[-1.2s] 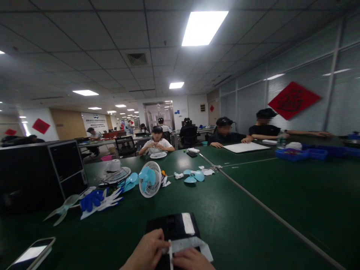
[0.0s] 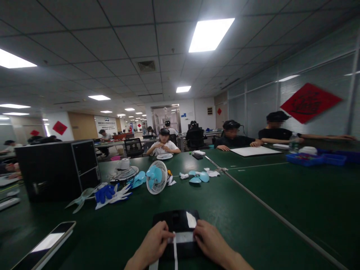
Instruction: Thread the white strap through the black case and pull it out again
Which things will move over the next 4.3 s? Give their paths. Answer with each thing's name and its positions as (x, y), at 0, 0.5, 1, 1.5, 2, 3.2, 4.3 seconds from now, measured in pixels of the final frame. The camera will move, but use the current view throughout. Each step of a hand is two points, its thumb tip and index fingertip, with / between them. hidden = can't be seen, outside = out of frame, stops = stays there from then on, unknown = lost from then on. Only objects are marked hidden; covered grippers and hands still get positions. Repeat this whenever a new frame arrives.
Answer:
black plastic case: (177, 236) (177, 236) (171, 233) (176, 233) (221, 218) (276, 232) (276, 232)
white strap: (176, 237) (175, 237) (174, 236) (175, 237) (213, 212) (261, 224) (232, 189)
left hand: (167, 237)/(176, 239) (165, 236)/(174, 238) (147, 220)/(152, 221) (138, 222)/(134, 216) stops
right hand: (198, 235)/(193, 239) (198, 235)/(193, 238) (186, 220)/(182, 216) (176, 219)/(173, 215) (224, 204)/(222, 202) (288, 247)/(290, 247) (232, 195)/(229, 195)

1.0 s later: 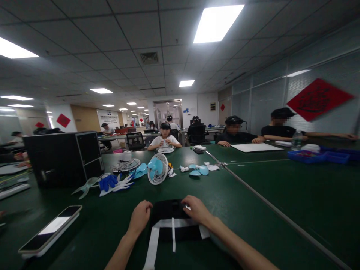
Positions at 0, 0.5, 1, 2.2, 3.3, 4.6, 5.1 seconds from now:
black plastic case: (171, 220) (176, 220) (218, 209) (271, 222) (271, 222) (278, 220) (234, 207)
white strap: (173, 223) (174, 223) (211, 202) (257, 213) (231, 179) (226, 184) (226, 184)
left hand: (148, 207)/(153, 209) (140, 209)/(136, 204) stops
right hand: (185, 209)/(181, 206) (176, 208)/(173, 204) (222, 196)/(220, 194) (281, 237)/(283, 237) (231, 188)/(227, 188) (289, 207)/(290, 211) (238, 190)/(236, 190)

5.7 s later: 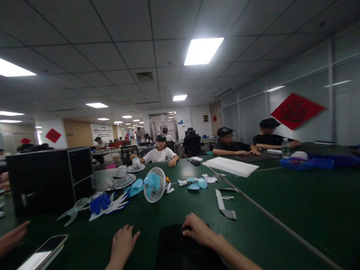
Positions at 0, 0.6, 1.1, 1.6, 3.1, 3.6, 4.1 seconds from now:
black plastic case: (186, 250) (182, 249) (180, 249) (180, 248) (178, 252) stops
white strap: (221, 202) (221, 202) (221, 202) (221, 202) (216, 188) (169, 217) (170, 232)
left hand: (137, 232)/(133, 227) (161, 239)/(159, 226) (164, 250)/(160, 228) (160, 249)/(158, 228) (161, 249)/(159, 228) (144, 213)/(152, 215) (158, 236)/(158, 240)
right hand: (184, 233)/(182, 231) (184, 236)/(180, 231) (196, 246)/(189, 219) (196, 245)/(189, 223) (226, 198)/(223, 195) (202, 224)/(199, 228) (198, 234)/(199, 237)

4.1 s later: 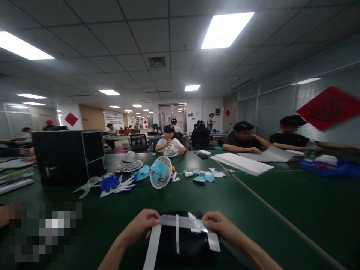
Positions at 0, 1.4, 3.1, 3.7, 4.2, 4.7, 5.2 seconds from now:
white strap: (178, 221) (177, 242) stops
left hand: (162, 220)/(162, 224) (160, 242)/(157, 244) (162, 242)/(177, 247) (164, 242)/(178, 247) (165, 241)/(176, 246) (163, 238)/(169, 244) (148, 216)/(149, 211)
right hand: (203, 225)/(203, 227) (205, 241)/(203, 239) outside/(174, 268) (195, 247)/(193, 254) unknown

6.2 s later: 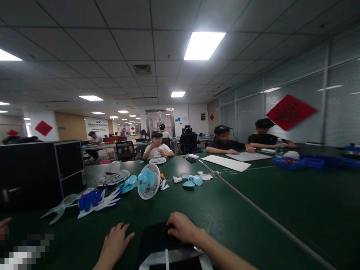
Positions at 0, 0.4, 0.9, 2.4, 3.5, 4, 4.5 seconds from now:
black plastic case: (170, 248) (196, 227) (254, 226) (261, 230) stops
white strap: (167, 256) (188, 220) (245, 218) (245, 223) (215, 191) (214, 198) (214, 198)
right hand: (169, 233)/(166, 227) (198, 209)/(197, 208) (259, 212)/(258, 217) (274, 248)/(269, 244) (215, 196)/(216, 191) (237, 201)/(238, 200) (263, 216)/(264, 221)

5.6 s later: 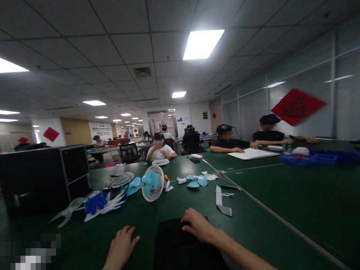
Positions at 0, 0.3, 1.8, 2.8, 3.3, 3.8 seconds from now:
black plastic case: (187, 244) (172, 249) (173, 244) stops
white strap: (219, 198) (219, 198) (220, 197) (177, 198) (168, 230) (171, 252)
left hand: (137, 236)/(134, 228) (147, 235)/(145, 224) (154, 243)/(152, 223) (138, 212)/(144, 212) (151, 228)/(154, 233) (155, 253)/(154, 256)
right hand: (184, 229)/(182, 226) (172, 236)/(170, 232) (220, 207)/(221, 201) (205, 208)/(203, 213) (195, 228)/(197, 233) (202, 247)/(201, 247)

